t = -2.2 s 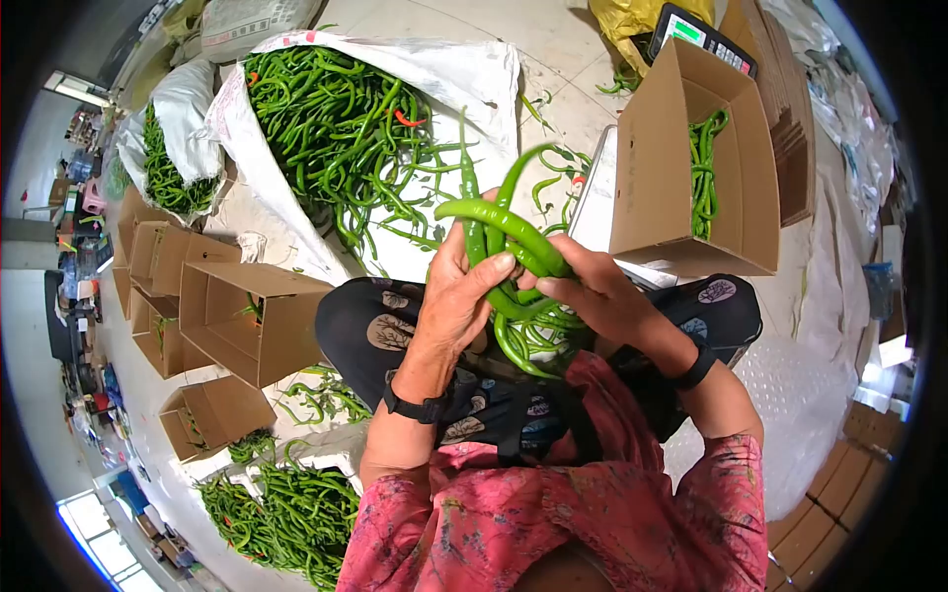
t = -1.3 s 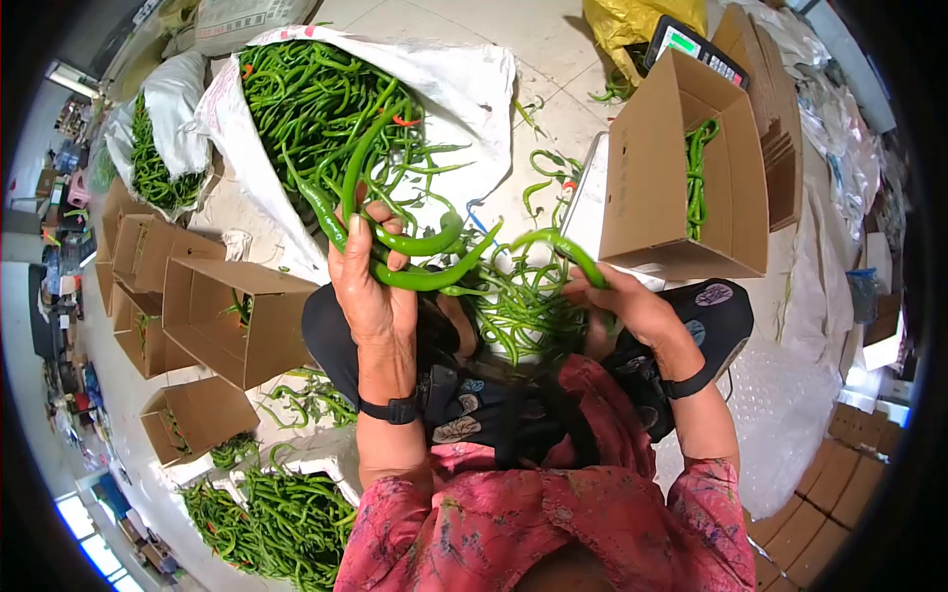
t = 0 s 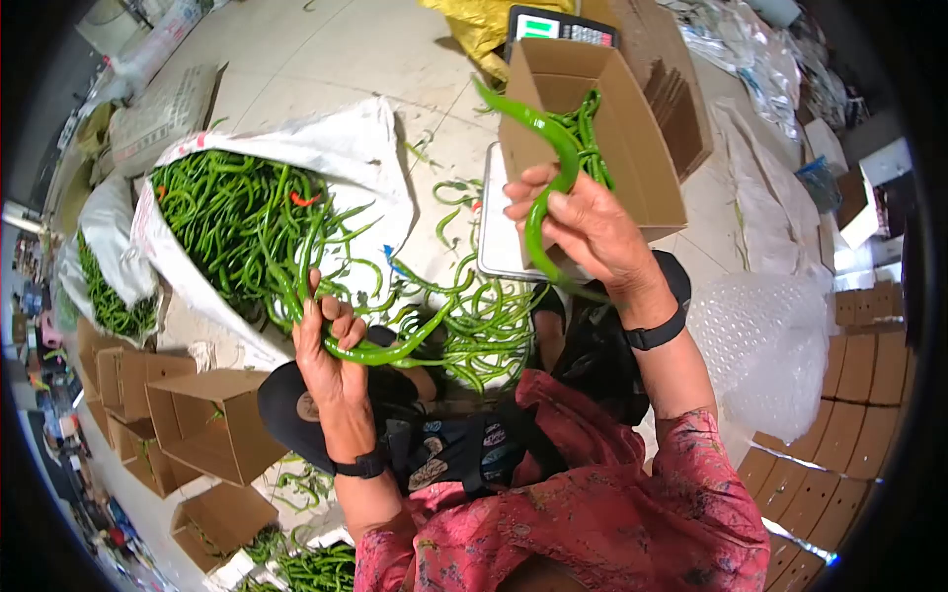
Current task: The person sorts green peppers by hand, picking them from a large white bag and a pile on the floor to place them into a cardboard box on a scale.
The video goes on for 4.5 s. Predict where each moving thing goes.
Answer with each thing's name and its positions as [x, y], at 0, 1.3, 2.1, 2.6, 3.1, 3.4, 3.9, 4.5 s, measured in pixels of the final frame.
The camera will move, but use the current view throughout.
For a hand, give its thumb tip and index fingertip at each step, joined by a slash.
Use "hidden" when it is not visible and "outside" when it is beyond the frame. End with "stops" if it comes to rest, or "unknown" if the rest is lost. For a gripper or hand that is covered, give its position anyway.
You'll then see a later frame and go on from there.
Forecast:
bunch of green peppers: [363, 351] [405, 260] [446, 274] [655, 78] [588, 129] hidden hidden hidden
wavy green pepper: [564, 160] [409, 249] [459, 270] [664, 71] hidden hidden hidden hidden
left hand: [304, 304]/[313, 273] [388, 294]/[390, 257] [438, 296]/[436, 275] [287, 290]/[294, 267] [324, 371]/[330, 366] [361, 390]/[369, 389] [378, 376]/[385, 377] [383, 368]/[389, 368]
right hand: [555, 194]/[524, 176] [448, 290]/[418, 290] [461, 324]/[440, 296] [655, 83]/[635, 75] [613, 126]/[614, 128] [585, 102]/[585, 101] [573, 67]/[572, 57] [603, 99]/[591, 85]

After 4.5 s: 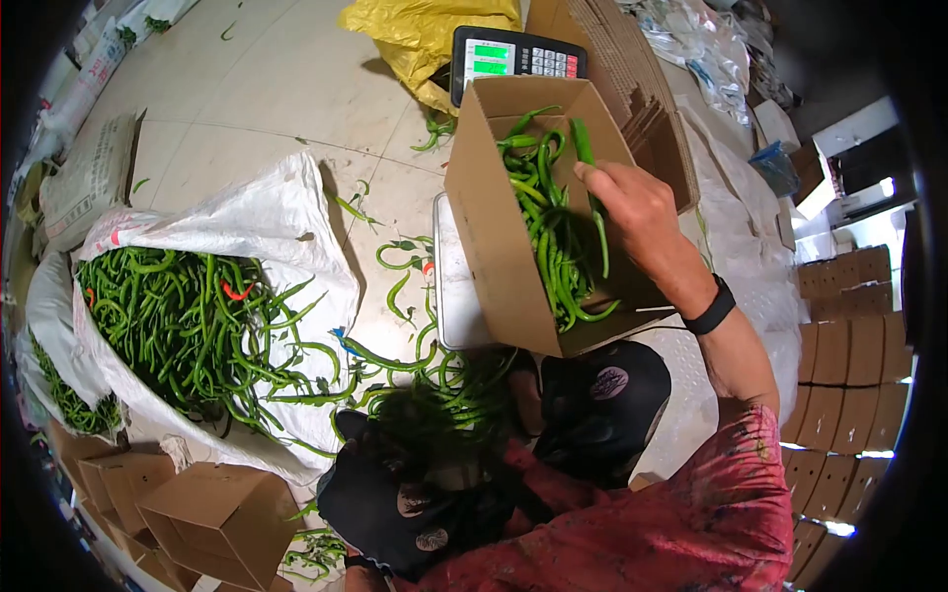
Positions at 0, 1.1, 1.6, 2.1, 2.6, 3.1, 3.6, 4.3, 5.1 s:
bunch of long green peppers: hidden hidden hidden hidden hidden [210, 321] [239, 327] [167, 413] [334, 495]
thin curved green pepper: hidden hidden hidden hidden hidden hidden hidden [208, 403] [387, 460]
long hook-tipped green pepper: hidden hidden hidden hidden hidden hidden hidden [165, 328] [339, 407]
slender green pepper: hidden hidden hidden hidden hidden hidden hidden [157, 385] [316, 455]
long pointed green pepper: hidden hidden hidden hidden hidden hidden hidden [127, 369] [271, 451]
left hand: [362, 458]/[367, 455] [369, 441]/[373, 439] [352, 465]/[353, 462] [309, 410]/[302, 392] [214, 373]/[194, 353] [223, 348]/[208, 339] [256, 354]/[242, 343] [190, 440]/[180, 401] [371, 504]/[353, 459]
right hand: [602, 191]/[588, 173] [552, 222]/[520, 207] [553, 172]/[545, 162] [500, 270]/[499, 241] [406, 448]/[403, 446] [386, 433]/[384, 432] [390, 432]/[389, 435] [397, 461]/[390, 459] [406, 488]/[364, 462]

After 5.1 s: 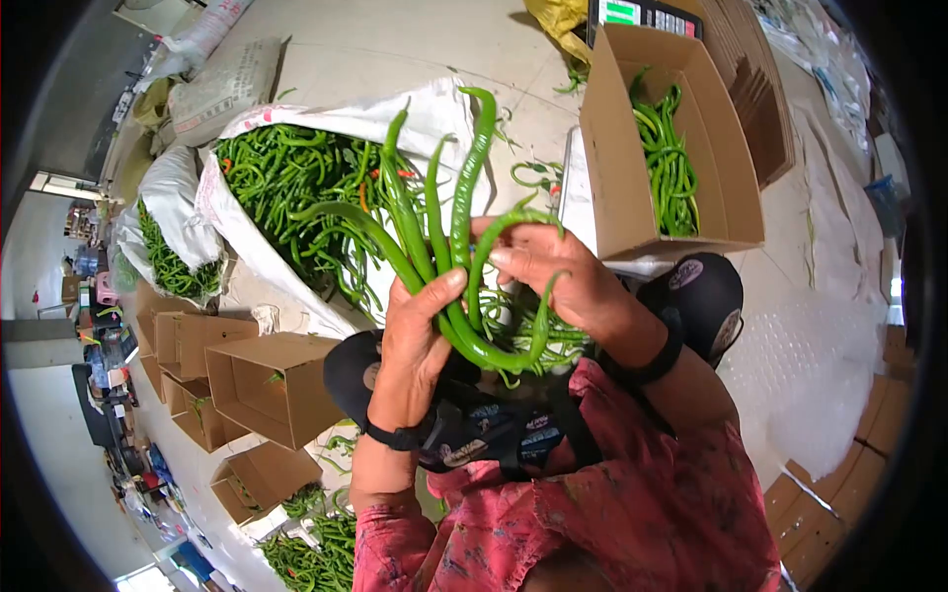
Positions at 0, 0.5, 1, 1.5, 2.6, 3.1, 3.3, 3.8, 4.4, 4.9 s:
bunch of long green peppers: [434, 259] [419, 271] [430, 274] [428, 287] [433, 267] [470, 247] [475, 239] [489, 241] [463, 249] [454, 254]
thin curved green pepper: [492, 232] [541, 218] hidden hidden hidden hidden hidden hidden hidden hidden
long hook-tipped green pepper: [470, 175] [411, 209] [461, 190] [550, 201] [774, 165] hidden hidden hidden hidden hidden
slender green pepper: [436, 215] [433, 231] [430, 245] hidden hidden hidden hidden hidden hidden [485, 266]
long pointed green pepper: [400, 200] [381, 222] [399, 222] [392, 231] [408, 215] [456, 198] [466, 193] [484, 190] [449, 202] [422, 202]
left hand: [464, 269]/[462, 236] [443, 266]/[436, 244] [462, 281]/[455, 256] [436, 272]/[451, 256] [446, 251]/[458, 250] [488, 238]/[493, 243] [498, 237]/[500, 241] [514, 245]/[513, 248] [484, 248]/[494, 247] [463, 248]/[486, 227]
right hand: [500, 255]/[472, 234] [551, 205]/[544, 201] [525, 261]/[522, 246] [540, 244]/[527, 239] [740, 196]/[728, 175] [738, 175]/[733, 174] [728, 178]/[727, 179] [670, 205]/[687, 202] [701, 180]/[707, 190] [543, 308]/[553, 287]

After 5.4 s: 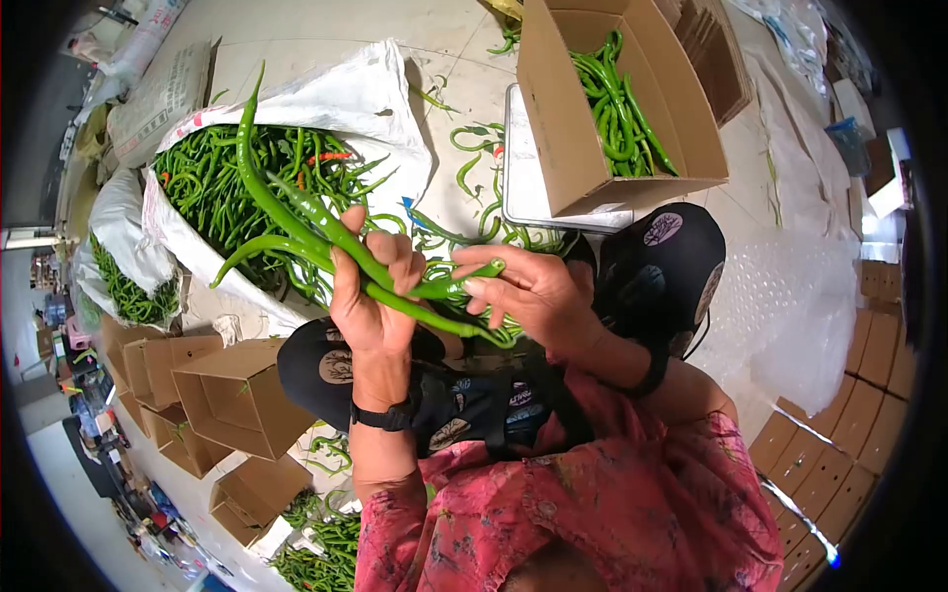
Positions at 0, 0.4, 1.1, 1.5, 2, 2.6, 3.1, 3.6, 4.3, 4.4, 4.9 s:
bunch of long green peppers: [326, 244] [336, 250] [372, 244] [404, 258] [486, 218] [613, 66] hidden hidden hidden hidden hidden
red-orange pepper: [329, 157] [329, 157] [329, 157] [329, 157] [329, 157] [329, 157] [329, 157] [321, 157] [302, 219] [298, 230] [286, 282]
slender green pepper: [378, 271] [504, 244] hidden hidden hidden hidden hidden hidden hidden hidden hidden
long pointed green pepper: [270, 204] [314, 198] [523, 155] [519, 195] [502, 212] [614, 53] hidden hidden hidden hidden hidden
left hand: [328, 251]/[356, 205] [357, 244]/[377, 208] [423, 234]/[414, 210] [376, 232]/[399, 201] [452, 234]/[456, 198] [302, 237]/[309, 223] [352, 296]/[352, 293] [313, 177]/[298, 190] [306, 245]/[305, 244] [308, 255]/[306, 253] [295, 299]/[297, 300]
right hand: [474, 293]/[463, 270] [547, 292]/[546, 273] [509, 174]/[482, 174] [517, 208]/[488, 212] [493, 258]/[496, 238] [600, 64]/[614, 71] [565, 72]/[574, 78] [451, 231]/[447, 239] [441, 238]/[437, 249] [437, 242]/[433, 252] [430, 254]/[426, 263]

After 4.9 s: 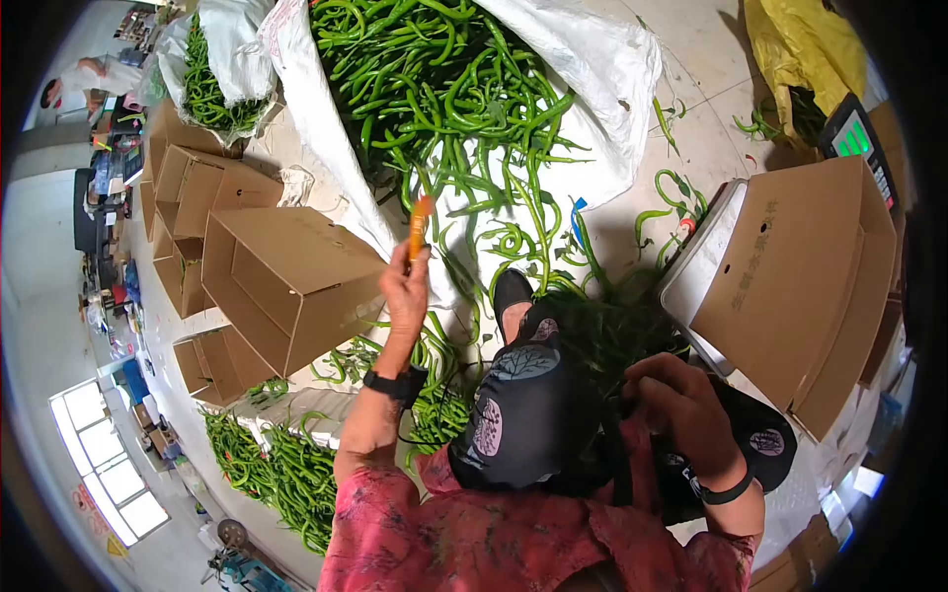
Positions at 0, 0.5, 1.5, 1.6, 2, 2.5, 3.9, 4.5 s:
red-orange pepper: [419, 222] [237, 293] hidden hidden hidden hidden [290, 308] [290, 308]
large bunch of green peppers: hidden hidden [530, 104] [530, 104] [534, 115] [498, 98] [496, 506] [479, 449]
hooked green pepper: hidden hidden hidden hidden hidden hidden [688, 447] [698, 477]
long wavy green pepper: hidden hidden hidden hidden hidden hidden [539, 544] [541, 495]
thick curled green pepper: hidden hidden hidden hidden hidden hidden [723, 276] [666, 234]
left hand: [418, 250]/[417, 247] [261, 324]/[243, 311] [551, 152]/[554, 123] [547, 145]/[550, 108] [538, 152]/[549, 119] [502, 148]/[489, 109] [439, 496]/[493, 366] [423, 465]/[450, 328]
right hand: [648, 386]/[632, 380] [646, 386]/[631, 380] [651, 370]/[635, 366] [650, 371]/[636, 368] [663, 362]/[646, 360] [663, 381]/[646, 374] [738, 429]/[697, 383] [684, 508]/[712, 434]

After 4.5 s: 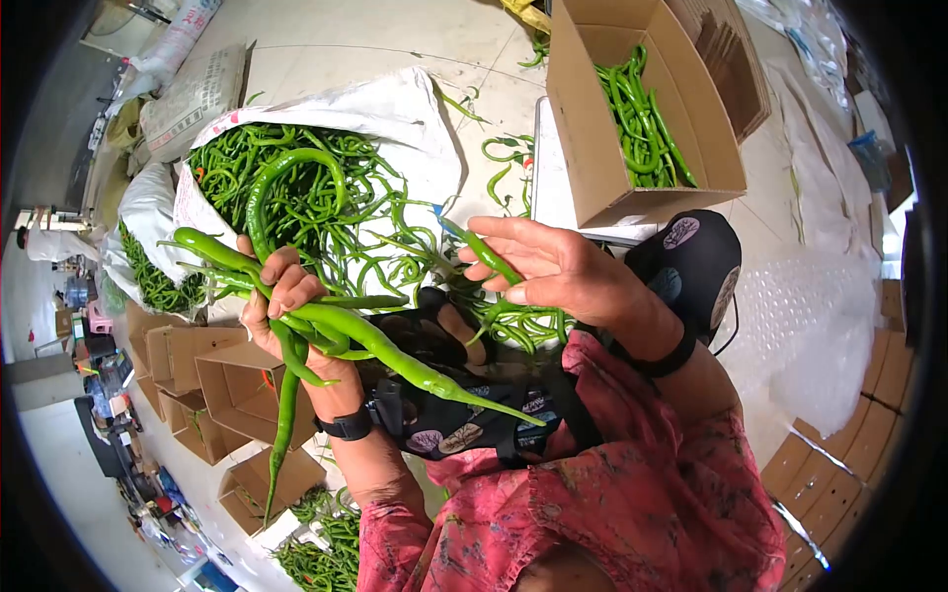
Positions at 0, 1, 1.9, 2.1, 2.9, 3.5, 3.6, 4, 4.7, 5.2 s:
large bunch of green peppers: [293, 303] [307, 303] [315, 297] [315, 299] [348, 281] [359, 267] [369, 268] [389, 283] [394, 258] [392, 273]
hooked green pepper: [496, 263] [556, 289] hidden hidden hidden hidden hidden hidden hidden hidden
long wavy green pepper: [393, 355] [422, 350] [428, 311] [425, 309] [656, 120] hidden hidden hidden hidden hidden
thick curled green pepper: [281, 161] [300, 152] [327, 160] [327, 166] [385, 144] [432, 148] [451, 156] [524, 89] [685, 121] hidden
left hand: [256, 305]/[241, 236] [266, 298]/[252, 228] [301, 285]/[294, 214] [313, 286]/[302, 211] [327, 274]/[334, 209] [348, 273]/[369, 196] [363, 276]/[390, 196] [409, 309]/[424, 231] [387, 261]/[393, 205] [385, 255]/[399, 209]
right hand: [511, 295]/[474, 227] [560, 247]/[513, 235] [437, 352]/[426, 343] [447, 317]/[436, 335] [674, 133]/[632, 122] [594, 123]/[569, 93] [519, 172]/[491, 128] [547, 101]/[556, 106] [710, 144]/[717, 151] [560, 252]/[544, 242]

